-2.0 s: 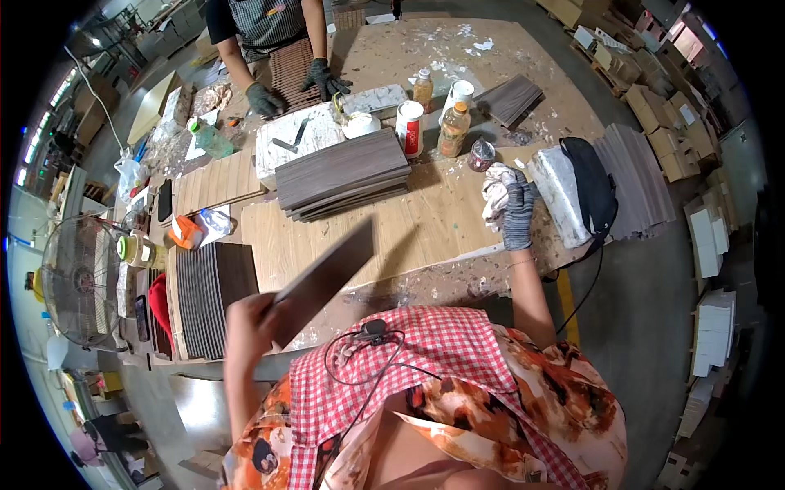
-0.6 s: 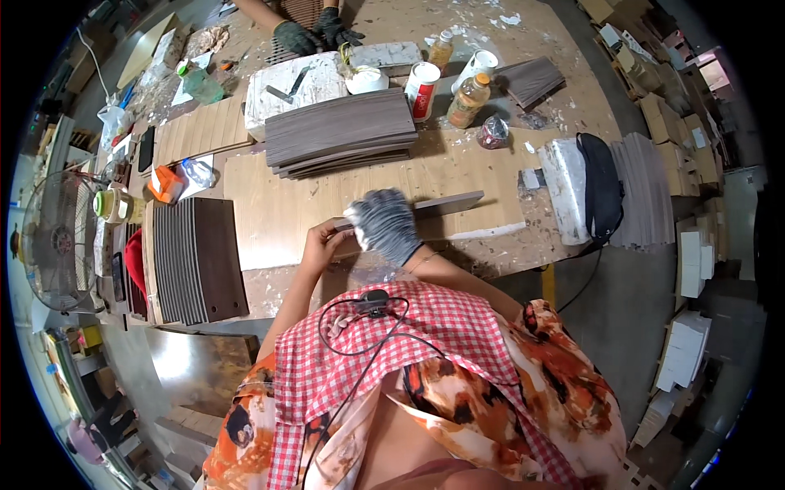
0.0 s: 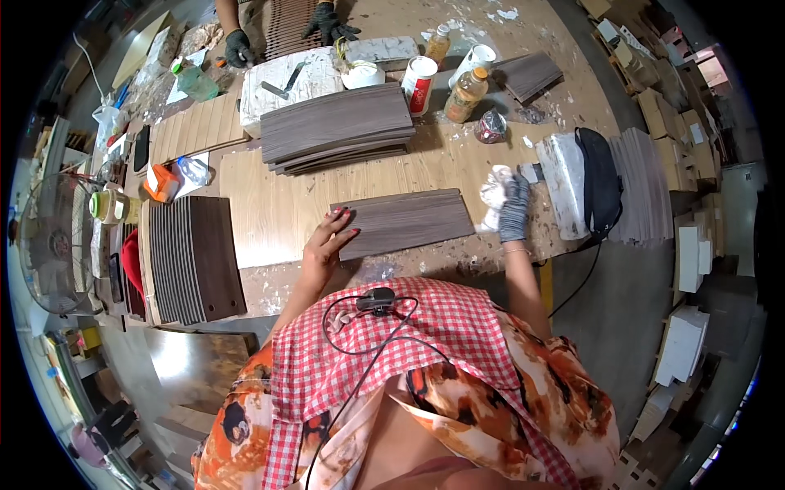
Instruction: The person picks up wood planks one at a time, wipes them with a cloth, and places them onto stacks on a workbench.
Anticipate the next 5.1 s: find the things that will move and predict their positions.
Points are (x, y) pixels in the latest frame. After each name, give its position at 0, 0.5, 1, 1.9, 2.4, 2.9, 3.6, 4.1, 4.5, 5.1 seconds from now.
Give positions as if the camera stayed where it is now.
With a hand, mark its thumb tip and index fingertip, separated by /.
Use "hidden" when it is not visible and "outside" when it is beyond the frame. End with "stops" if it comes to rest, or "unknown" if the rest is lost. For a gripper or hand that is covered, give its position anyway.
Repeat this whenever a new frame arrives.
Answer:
grey-brown wood plank: (402, 222) (394, 226) (403, 220) (410, 215) (418, 218) (459, 218) (433, 215) (424, 220) (413, 211) (411, 195)
white wiping cloth: (495, 196) (415, 219) (369, 220) (430, 230) (394, 202) (419, 231) (505, 197) (509, 201) (505, 181) (505, 177)
left hand: (338, 239)/(355, 229) (344, 246)/(330, 212) (323, 216)/(342, 220) (361, 230)/(359, 219) (371, 222)/(359, 223) (381, 245)/(380, 233) (382, 233)/(379, 228) (341, 212)/(340, 220) (303, 202)/(322, 202) (313, 180)/(333, 189)
right hand: (507, 179)/(504, 173) (413, 227)/(404, 214) (371, 221)/(358, 212) (442, 233)/(430, 228) (399, 201)/(391, 183) (410, 240)/(402, 225) (509, 194)/(506, 182) (495, 195)/(485, 186) (494, 186)/(489, 176) (497, 181)/(494, 170)

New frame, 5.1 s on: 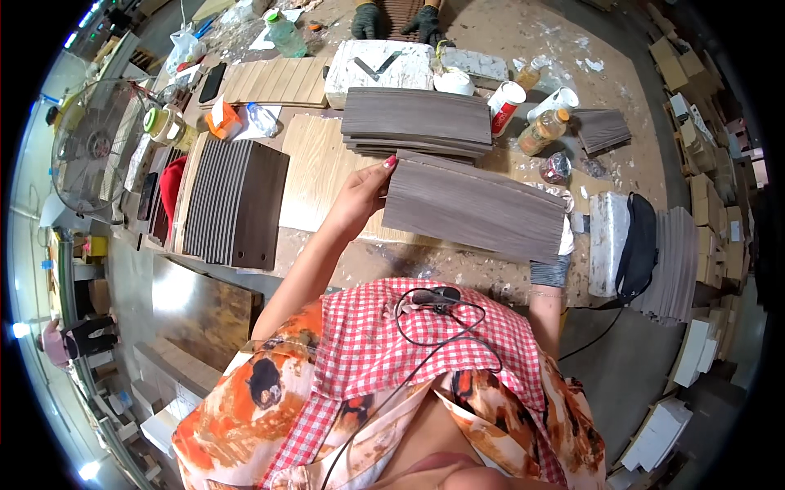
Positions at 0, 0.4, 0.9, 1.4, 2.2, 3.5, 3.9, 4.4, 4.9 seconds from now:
grey-brown wood plank: (476, 206) (473, 210) (463, 202) (420, 151) (413, 178) (442, 210) (445, 206) (475, 222) (479, 217)
white wiping cloth: (563, 214) (560, 202) (540, 173) (520, 185) (513, 217) stops
small grey block: (580, 223) (580, 223) (580, 223) (580, 223) (579, 222) (434, 155) (507, 134) (575, 184) (584, 179)
left hand: (389, 164)/(404, 178) (382, 166)/(397, 173) (399, 156)/(395, 153) (345, 106)/(348, 106) (355, 130)/(358, 128) (423, 188)/(414, 182) (403, 186)/(409, 183) (392, 188)/(405, 182) (388, 171)/(407, 174)
right hand: (548, 218)/(548, 207) (548, 218)/(550, 207) (536, 214)/(538, 203) (529, 201)/(527, 191) (571, 225)/(579, 219) (446, 179)/(433, 150) (519, 148)/(513, 129) (582, 199)/(578, 190) (594, 199)/(578, 182)

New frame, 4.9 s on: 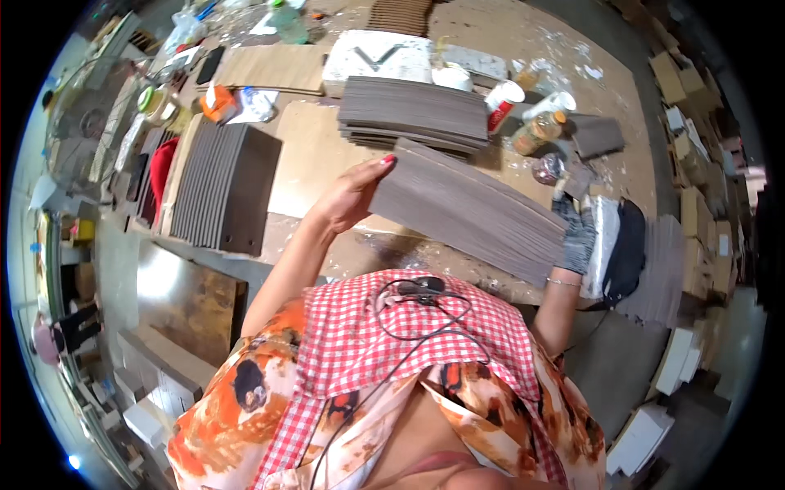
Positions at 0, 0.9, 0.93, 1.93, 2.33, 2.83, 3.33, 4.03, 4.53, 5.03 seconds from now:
grey-brown wood plank: (471, 213) (426, 162) (421, 157) (415, 103) (425, 103) (415, 106) (423, 104) stops
grey-brown wood plank with holes: (255, 190) (255, 190) (255, 190) (255, 190) (255, 190) (255, 190) (255, 190) (276, 191) (341, 189) (469, 209)
white wiping cloth: (506, 214) (506, 214) (506, 214) (488, 218) (487, 213) (489, 211) (482, 214) (495, 195) (493, 222) (427, 193)
small grey block: (578, 181) (583, 193) (583, 192) (565, 219) stops
left hand: (384, 161)/(402, 165) (324, 131)/(341, 130) (321, 129)/(337, 127) (342, 78)/(338, 89) (420, 123)/(416, 70) (430, 127)/(415, 71) (259, 247)/(224, 228) (289, 231)/(272, 210) (283, 225)/(281, 209) (403, 190)/(403, 182)
right hand: (587, 201)/(571, 184) (587, 211)/(581, 193) (586, 211)/(581, 194) (484, 220)/(501, 204) (481, 224)/(487, 204) (495, 218)/(500, 202) (499, 212)/(497, 195) (506, 191)/(506, 179) (494, 222)/(498, 209) (422, 196)/(425, 171)

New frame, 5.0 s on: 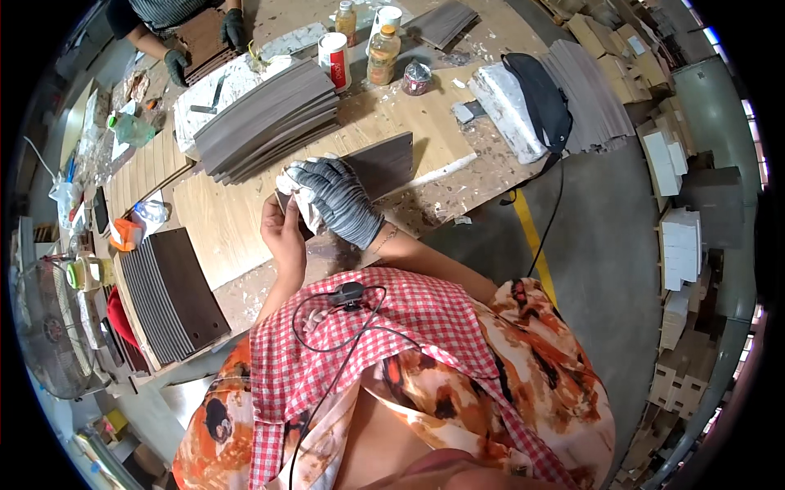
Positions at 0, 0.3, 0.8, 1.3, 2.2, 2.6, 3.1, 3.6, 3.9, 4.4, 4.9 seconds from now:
grey-brown wood plank with holes: (362, 173) (338, 195) (338, 189) (341, 191) (339, 189) (343, 191) stops
white wiping cloth: (302, 196) (390, 147) (321, 194) (315, 202) (428, 169) (443, 161) stops
small grey block: (465, 113) (465, 113) (465, 113) (465, 113) (465, 113) (472, 111) (403, 121) (334, 168) (325, 164) stops
plastic bottle with orange cap: (383, 55) (383, 55) (383, 55) (383, 55) (383, 55) (383, 55) (383, 55) (383, 55) (383, 55) (394, 50) (411, 44)
left hand: (294, 200)/(290, 193) (290, 210)/(286, 206) (263, 205)/(285, 196) (266, 206)/(289, 198) (258, 209)/(286, 198) (278, 213)/(277, 202) (297, 225)/(284, 208) (339, 190)/(329, 180) (331, 187)/(316, 173) stops
right hand: (312, 193)/(296, 171) (393, 143)/(384, 134) (326, 192)/(323, 184) (332, 203)/(318, 192) (450, 158)/(447, 144) (473, 124)/(478, 111) (417, 123)/(411, 115) (363, 162)/(361, 137) (398, 44)/(411, 18) (403, 29)/(409, 19) (425, 22)/(433, 19)

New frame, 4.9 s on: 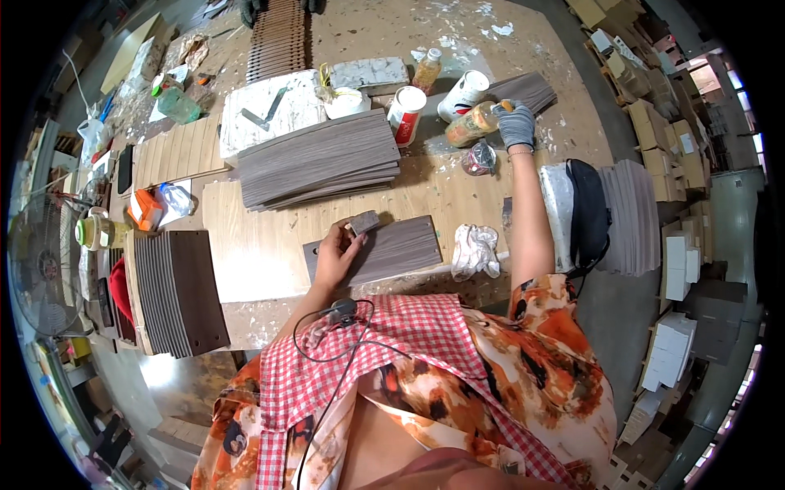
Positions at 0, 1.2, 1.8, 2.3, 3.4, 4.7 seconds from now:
plastic bottle with orange cap: (475, 124) (515, 129) stops
white bottle with red label: (406, 116) (406, 116) (436, 117) (430, 94) (397, 131) (397, 131)
right hand: (494, 106)/(502, 103) (405, 103)/(430, 65) (432, 108)/(449, 83) (443, 115)/(476, 104) (440, 113)/(440, 112) (449, 119)/(448, 115)

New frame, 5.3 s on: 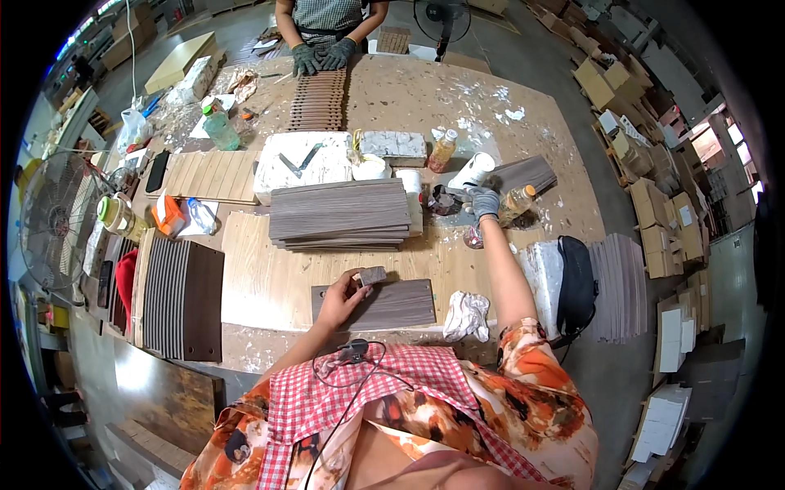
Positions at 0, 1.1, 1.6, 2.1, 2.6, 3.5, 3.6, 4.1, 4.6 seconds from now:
small grey block: (372, 276) (375, 275) (378, 278) (380, 283) (381, 285) (382, 284) (382, 285) (381, 284) (321, 288)
thin metal scraper blade: hidden hidden (493, 219) (404, 277) (409, 280) (403, 280) (405, 280) (407, 280) (355, 274)
left hand: (369, 288)/(364, 270) (370, 289)/(364, 271) (369, 291)/(366, 272) (371, 294)/(367, 277) (373, 296)/(369, 278) (374, 295)/(371, 279) (375, 295)/(371, 279) (376, 294)/(370, 278) (322, 304)/(314, 286)
right hand: (472, 186)/(473, 185) (466, 209)/(465, 202) (490, 211)/(487, 209) (423, 277)/(418, 278) (429, 278)/(424, 278) (418, 277)/(417, 278) (418, 278)/(418, 278) (415, 286)/(414, 277) (361, 269)/(365, 269)

